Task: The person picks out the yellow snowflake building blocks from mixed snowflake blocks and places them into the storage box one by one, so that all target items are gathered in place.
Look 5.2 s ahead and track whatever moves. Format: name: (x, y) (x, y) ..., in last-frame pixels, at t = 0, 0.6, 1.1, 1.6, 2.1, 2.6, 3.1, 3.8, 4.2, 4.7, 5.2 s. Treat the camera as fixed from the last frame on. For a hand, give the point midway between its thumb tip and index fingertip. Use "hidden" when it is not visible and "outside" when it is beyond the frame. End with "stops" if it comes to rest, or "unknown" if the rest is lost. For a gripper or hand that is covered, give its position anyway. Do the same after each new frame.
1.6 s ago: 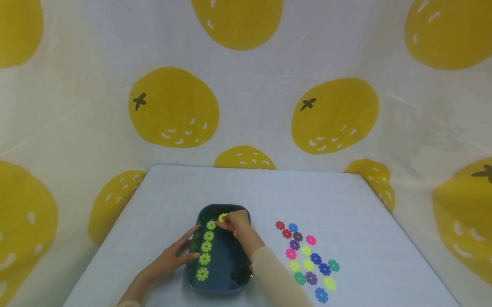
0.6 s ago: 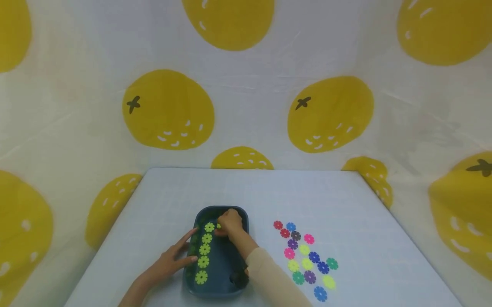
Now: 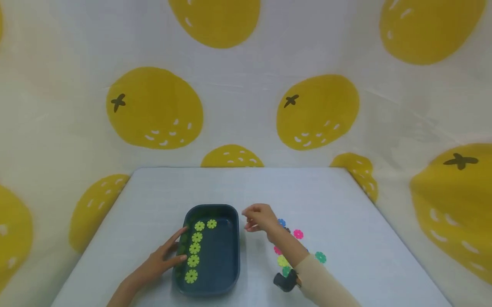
yellow snowflake block: (317, 275) (317, 275) (317, 275) (317, 275) (317, 275) (317, 275) (319, 276) (322, 274) (320, 268) (316, 266) (310, 266)
right hand: (241, 215) (301, 256) (316, 278) (318, 278) (317, 277) (317, 277) (317, 278) (319, 280) (317, 276) (314, 273) (309, 268)

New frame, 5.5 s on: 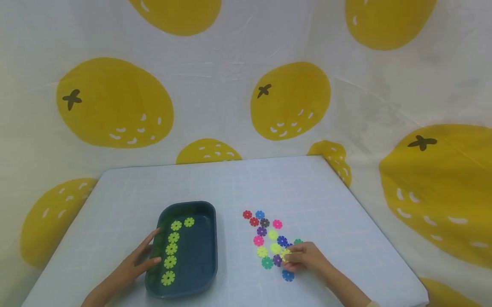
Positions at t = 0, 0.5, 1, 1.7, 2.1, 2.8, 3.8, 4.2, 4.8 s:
yellow snowflake block: (285, 255) (277, 253) (271, 252) (263, 251) (257, 249) (244, 244) (216, 234) (207, 230) (200, 231)
right hand: (285, 257) (276, 259) (270, 257) (261, 255) (254, 253) (240, 247) (212, 236) (203, 232) (196, 234)

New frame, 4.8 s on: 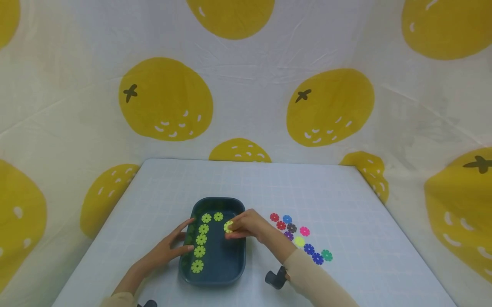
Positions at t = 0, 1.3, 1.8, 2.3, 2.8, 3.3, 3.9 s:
yellow snowflake block: (229, 227) (213, 213) (215, 217) (216, 226) stops
right hand: (225, 228) (210, 213) (212, 217) (217, 225) (217, 223) (215, 206) (292, 234)

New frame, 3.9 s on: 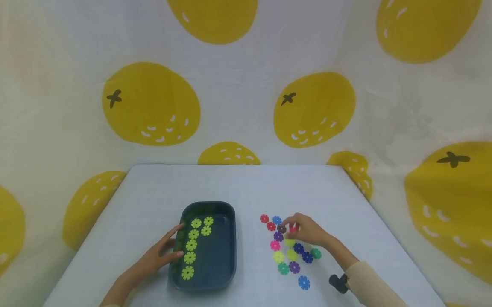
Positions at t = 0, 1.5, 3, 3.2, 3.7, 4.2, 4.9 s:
yellow snowflake block: (291, 241) (292, 240) (291, 235) (289, 236) (282, 236) (275, 237) (265, 235)
right hand: (282, 233) (289, 243) (290, 238) (287, 238) (280, 239) (272, 239) (262, 236)

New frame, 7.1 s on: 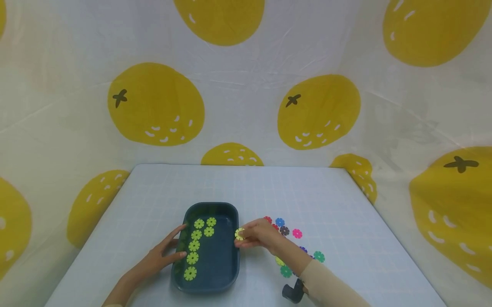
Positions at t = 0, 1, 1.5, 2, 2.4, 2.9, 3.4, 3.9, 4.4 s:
yellow snowflake block: (240, 234) (232, 233) (227, 233) (224, 232) (223, 231) (218, 228) (209, 225) (202, 224) (202, 225)
right hand: (236, 235) (227, 234) (222, 235) (219, 233) (217, 234) (212, 231) (203, 231) (198, 226) (199, 226)

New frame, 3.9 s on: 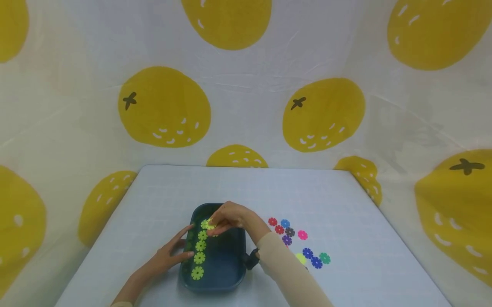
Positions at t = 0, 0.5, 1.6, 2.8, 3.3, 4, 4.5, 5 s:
yellow snowflake block: (209, 224) (209, 225) (216, 243) stops
right hand: (205, 226) (205, 226) (214, 242) (268, 232) (300, 260) (300, 259) (301, 262) (304, 255)

